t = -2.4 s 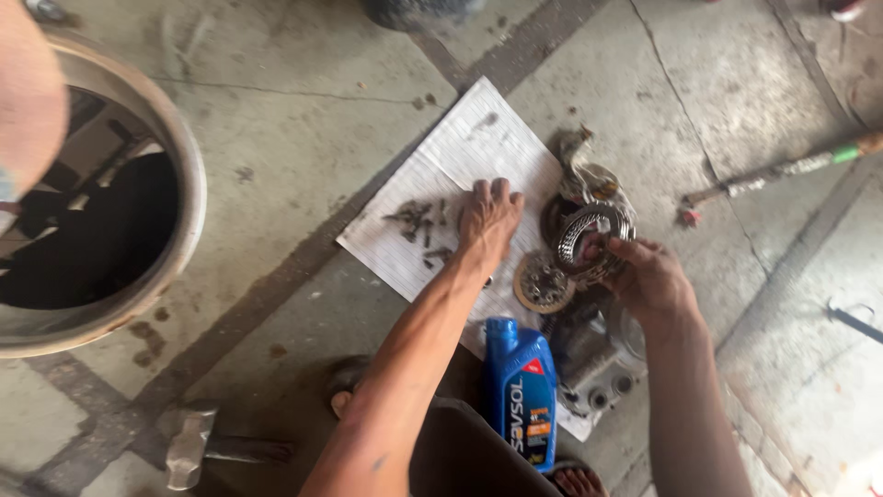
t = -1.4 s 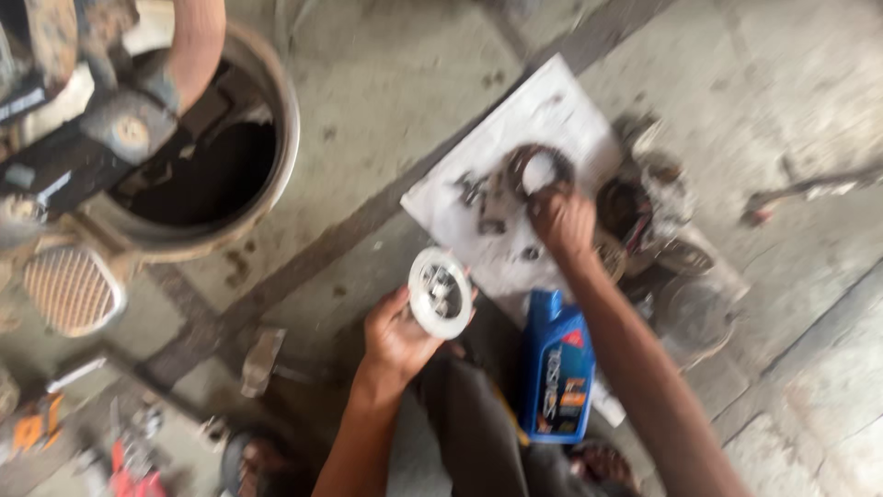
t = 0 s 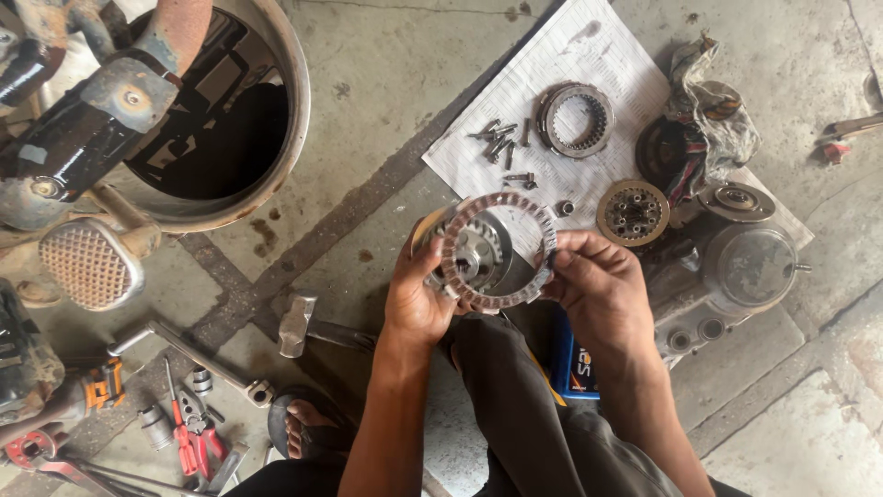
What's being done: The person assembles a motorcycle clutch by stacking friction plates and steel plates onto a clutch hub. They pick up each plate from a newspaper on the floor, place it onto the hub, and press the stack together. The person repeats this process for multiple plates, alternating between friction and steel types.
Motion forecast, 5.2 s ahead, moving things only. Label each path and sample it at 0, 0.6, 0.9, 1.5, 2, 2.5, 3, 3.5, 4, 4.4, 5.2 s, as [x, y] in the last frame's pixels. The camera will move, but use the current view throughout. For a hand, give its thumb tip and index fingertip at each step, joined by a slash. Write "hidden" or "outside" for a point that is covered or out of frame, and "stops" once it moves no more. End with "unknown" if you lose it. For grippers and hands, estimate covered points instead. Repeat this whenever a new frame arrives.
silver toothed clutch hub: [466, 253] [479, 256] [478, 249] [502, 253] [512, 252] [515, 255] [495, 240] [444, 262] [450, 261] [451, 261] [407, 316]
brown tabbed friction plate: [498, 250] [503, 241] [522, 259] [497, 262] [512, 247] [513, 253] [493, 240] [444, 262] [450, 261] [450, 261] [405, 319]
left hand: [435, 240]/[455, 213] [371, 230]/[478, 197] [362, 227]/[473, 186] [368, 224]/[494, 172] [378, 219]/[502, 171] [387, 224]/[506, 183] [370, 224]/[479, 164] [333, 252]/[426, 196] [338, 248]/[435, 195] [337, 251]/[435, 195] [269, 305]/[389, 236]
right hand: [564, 254]/[552, 248] [586, 251]/[564, 242] [558, 285]/[560, 293] [543, 306]/[556, 322] [597, 276]/[606, 296] [587, 253]/[585, 257] [618, 216]/[619, 212] [571, 160]/[574, 142] [565, 162]/[568, 151] [564, 141]/[570, 141] [539, 162]/[544, 158]

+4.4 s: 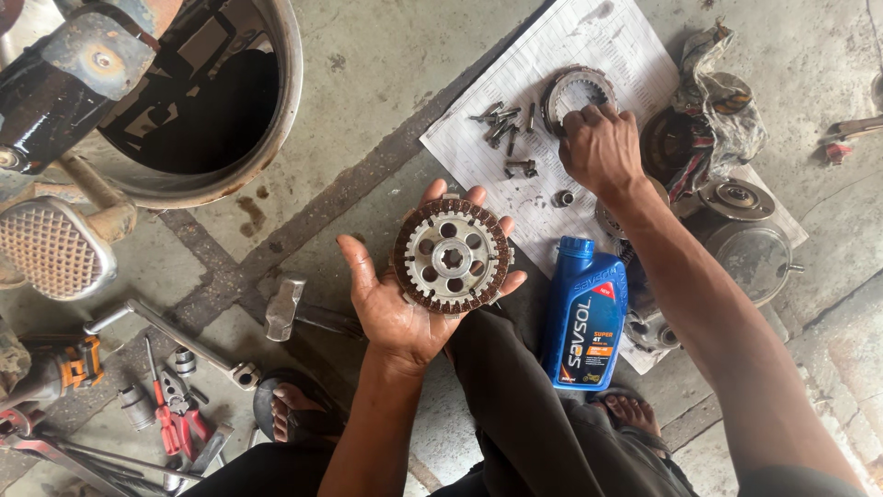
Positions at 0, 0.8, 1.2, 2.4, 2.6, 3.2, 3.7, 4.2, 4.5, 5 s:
silver toothed clutch hub: [453, 255] [407, 317] [330, 405] outside [283, 496] [329, 408] [366, 355] [354, 315] [350, 306] [340, 306]
brown tabbed friction plate: [451, 255] [405, 320] [327, 409] outside outside [327, 412] [363, 355] [349, 315] [344, 307] [333, 307]
grey steel clutch plate: hidden hidden hidden hidden hidden [590, 112] [446, 313] [450, 331] [348, 306] [335, 309]
left hand: [331, 241]/[439, 185] [257, 300]/[389, 231] [192, 378]/[284, 336] outside/[253, 386] outside/[263, 381] [191, 401]/[307, 325] [236, 338]/[342, 275] [232, 304]/[324, 238] [233, 296]/[326, 232] [221, 298]/[315, 230]
right hand: [572, 130]/[578, 130] [545, 151]/[549, 146] [532, 149]/[541, 144] [533, 177]/[538, 170] [541, 170]/[545, 162] [596, 112]/[609, 122] [520, 329]/[498, 303] [430, 341]/[421, 316] [389, 355]/[354, 354] [365, 360]/[335, 363]

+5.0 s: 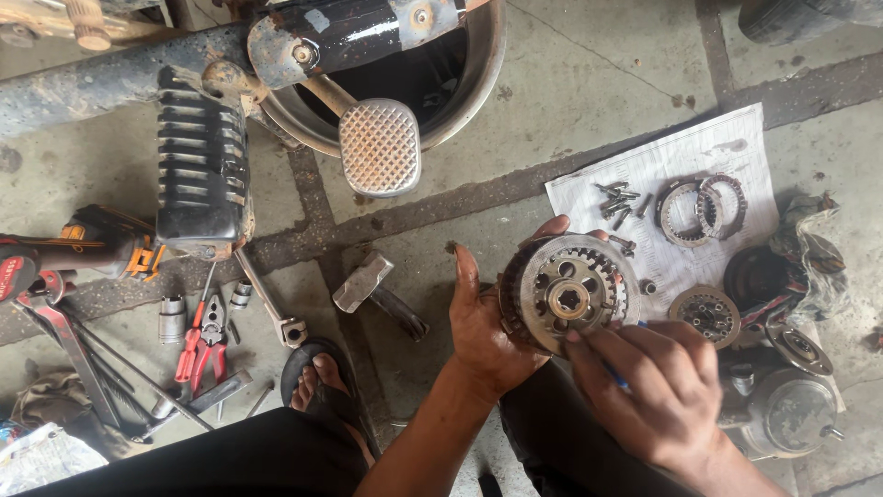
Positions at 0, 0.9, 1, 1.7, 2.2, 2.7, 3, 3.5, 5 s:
silver toothed clutch hub: [564, 295] [585, 310] [588, 308] [574, 300] [569, 297] [572, 295] [572, 296] [559, 304] [559, 281]
brown tabbed friction plate: [556, 294] [576, 297] [578, 299] hidden hidden hidden hidden hidden hidden
grey steel clutch plate: [578, 295] [595, 328] [595, 310] [574, 298] [567, 298] [573, 295] [573, 298] [560, 302] [554, 281]
left hand: [450, 246]/[563, 223] [465, 248]/[586, 225] [468, 247]/[585, 227] [473, 246]/[573, 231] [470, 250]/[563, 231] [468, 252]/[564, 228] [469, 252]/[563, 226] [458, 255]/[551, 227] [457, 247]/[552, 216]
right hand: [581, 352]/[573, 343] [660, 328]/[656, 304] [649, 305]/[649, 283] [568, 366]/[599, 251] [555, 363]/[596, 253] [559, 359]/[610, 250] [556, 360]/[608, 256] [546, 365]/[596, 253] [706, 239]/[726, 226]

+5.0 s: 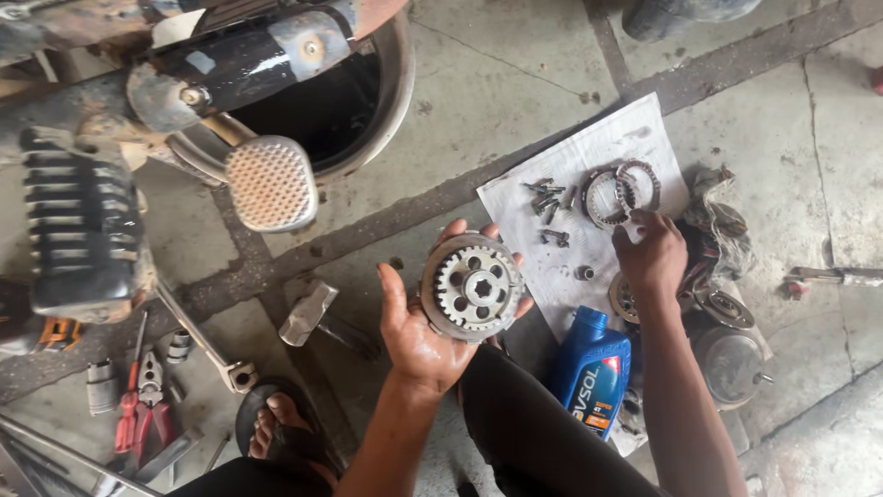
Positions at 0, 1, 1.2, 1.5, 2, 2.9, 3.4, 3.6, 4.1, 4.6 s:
silver toothed clutch hub: [476, 286] [501, 299] [502, 313] [501, 316] [515, 313] [496, 295] [496, 289] [496, 291] stops
grey steel clutch plate: [472, 287] [498, 299] [499, 310] [497, 312] hidden hidden hidden hidden hidden hidden
brown tabbed friction plate: [636, 188] [603, 309] [555, 321] [540, 327] [513, 310] [494, 294] [494, 288] [493, 290] stops
left hand: [374, 268]/[462, 225] [394, 270]/[495, 229] [382, 278]/[495, 232] [378, 278]/[493, 234] [394, 273]/[501, 233] [380, 267]/[484, 222] [382, 265]/[483, 218] [378, 266]/[482, 219] [371, 268]/[477, 222] [378, 268]/[481, 223]
right hand: [617, 223]/[632, 209] [677, 342]/[674, 329] [639, 340]/[637, 319] [621, 342]/[617, 322] [573, 331]/[590, 272] [613, 216]/[619, 201] [596, 218]/[598, 213] [608, 206]/[604, 222] [591, 216]/[598, 218] [596, 212]/[598, 216]

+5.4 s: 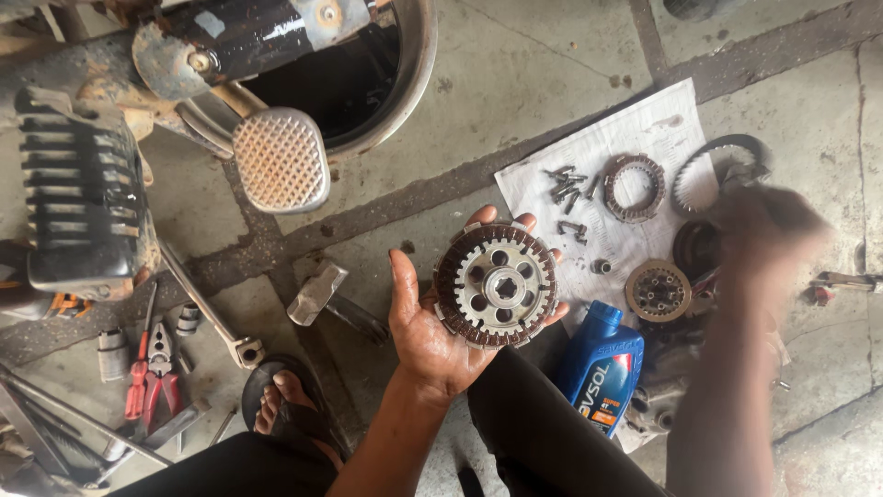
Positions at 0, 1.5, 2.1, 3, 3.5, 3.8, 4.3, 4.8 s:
silver toothed clutch hub: [501, 286] [525, 309] [521, 304] [524, 307] [519, 305] [518, 304] [504, 290] [507, 279]
grey steel clutch plate: [720, 177] [519, 310] [514, 305] [517, 305] [512, 303] [509, 301] [502, 290] [503, 279]
left hand: [387, 253]/[491, 211] [414, 261]/[517, 235] [412, 265]/[511, 234] [413, 265]/[515, 233] [406, 267]/[509, 233] [406, 264]/[506, 231] [403, 259]/[498, 224] [401, 248]/[498, 210]
right hand: [738, 194]/[723, 215] [511, 382]/[541, 257] [499, 370]/[540, 253] [497, 362]/[550, 258] [487, 361]/[551, 261] [491, 362]/[536, 255] [632, 223]/[647, 201] [612, 199]/[621, 201]

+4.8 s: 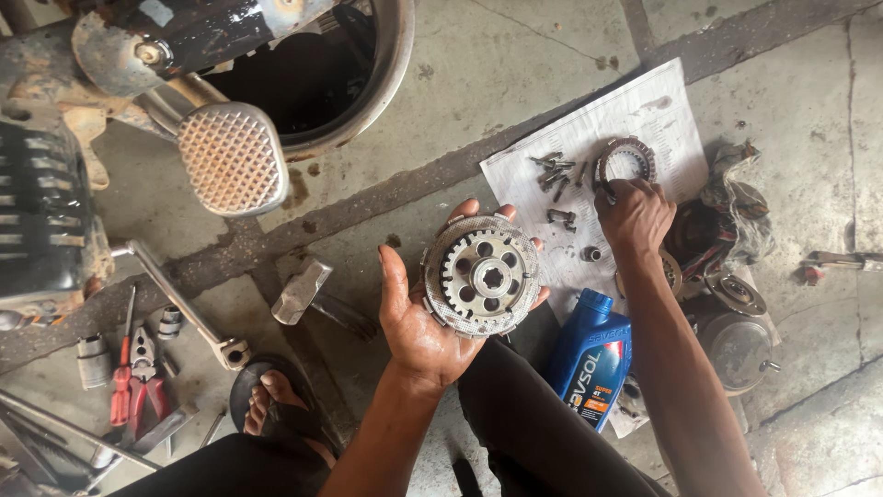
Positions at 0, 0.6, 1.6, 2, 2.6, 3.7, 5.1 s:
silver toothed clutch hub: [486, 276] [493, 292] [497, 302] [481, 283] [485, 290] [445, 285] [484, 301]
brown tabbed friction plate: [625, 167] [578, 307] [492, 299] [477, 280] [480, 289] [427, 287] [462, 304]
grey steel clutch plate: hidden [623, 176] [623, 176] [623, 176] [623, 172] [599, 177] [365, 358]
left hand: [374, 247]/[475, 204] [375, 256]/[488, 215] [376, 261]/[494, 215] [354, 253]/[468, 203] [361, 254]/[476, 209] [325, 258]/[431, 207] [371, 260]/[470, 224]
right hand: [599, 186]/[608, 187] [692, 320]/[679, 313] [635, 266]/[634, 259] [595, 197]/[610, 182] [613, 188]/[617, 190] [655, 161]/[659, 184] [479, 377]/[493, 254]

